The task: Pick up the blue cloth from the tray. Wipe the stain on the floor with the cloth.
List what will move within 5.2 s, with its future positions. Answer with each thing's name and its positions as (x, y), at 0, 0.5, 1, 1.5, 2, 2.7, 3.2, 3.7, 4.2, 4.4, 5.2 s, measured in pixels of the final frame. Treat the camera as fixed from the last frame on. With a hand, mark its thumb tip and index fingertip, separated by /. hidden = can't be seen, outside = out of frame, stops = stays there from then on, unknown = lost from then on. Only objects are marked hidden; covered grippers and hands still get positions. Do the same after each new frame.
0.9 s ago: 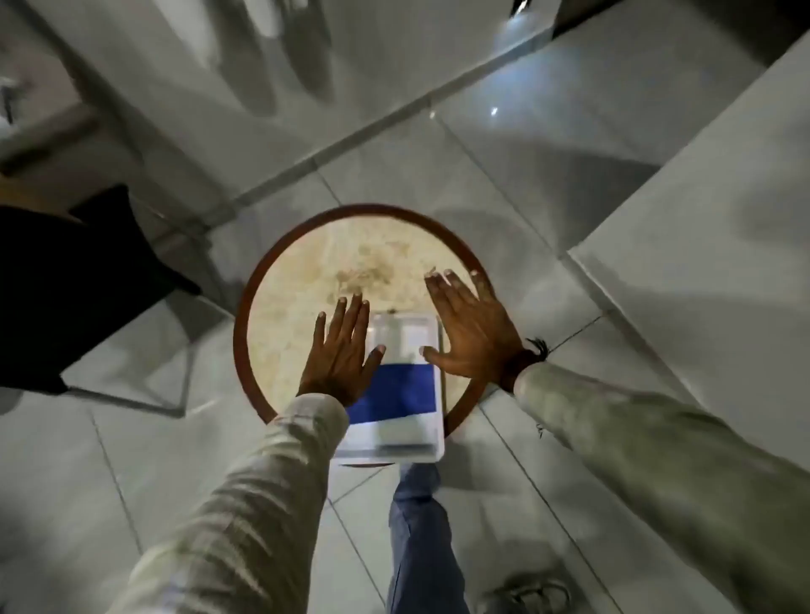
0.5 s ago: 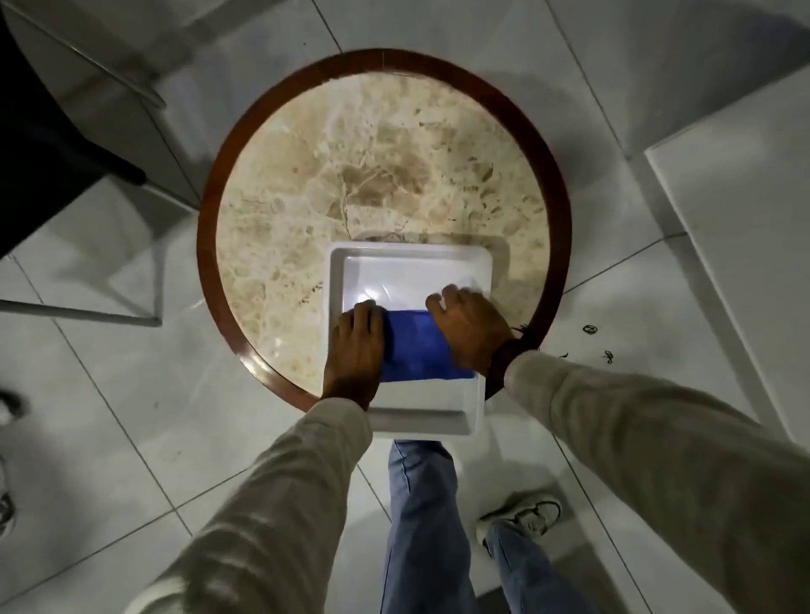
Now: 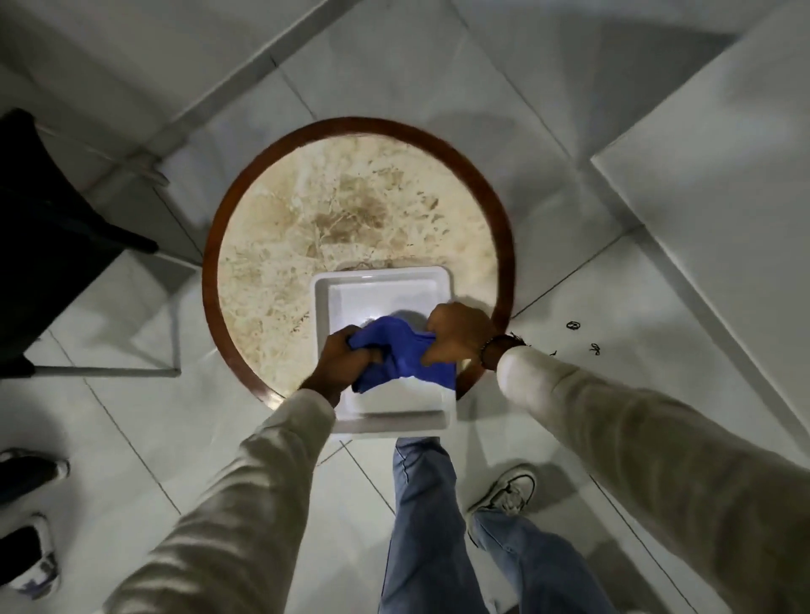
blue cloth: (400, 349) (759, 461) (660, 440) (565, 363) (557, 369) (590, 360) (598, 373) (601, 357) (595, 346) (573, 338) (590, 319)
left hand: (374, 363)/(372, 354) (733, 389)/(734, 433) (603, 390)/(597, 361) (529, 347)/(530, 325) stops
right hand: (426, 361)/(445, 347) (743, 479)/(714, 434) (660, 430)/(658, 430) (554, 369)/(555, 354) (538, 380)/(550, 360) (564, 358)/(584, 345) (576, 374)/(595, 359) (580, 353)/(600, 342) (573, 343)/(591, 330) (552, 340)/(566, 324) (564, 317)/(583, 303)

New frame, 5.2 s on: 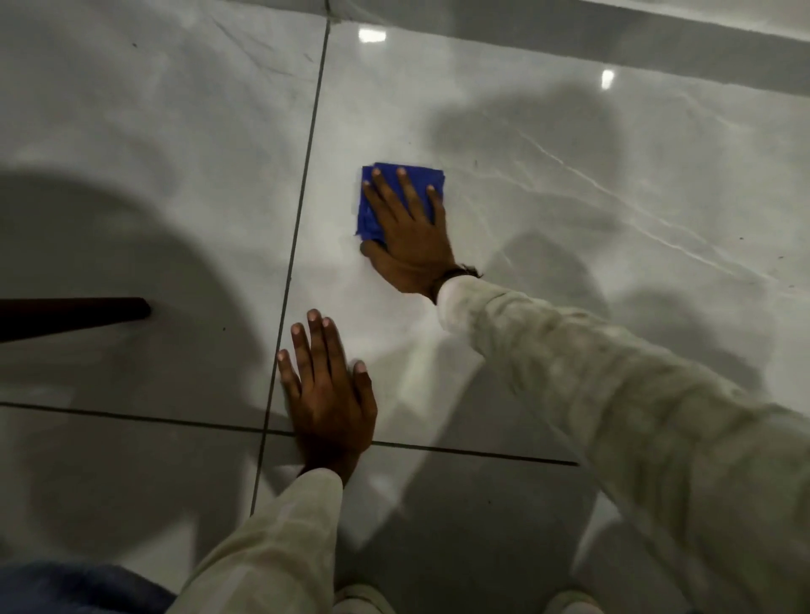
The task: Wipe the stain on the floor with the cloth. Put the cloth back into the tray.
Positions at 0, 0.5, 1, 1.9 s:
blue cloth: (400, 205) (473, 285) hidden hidden
right hand: (364, 246)/(372, 190) (466, 307)/(456, 277) unknown

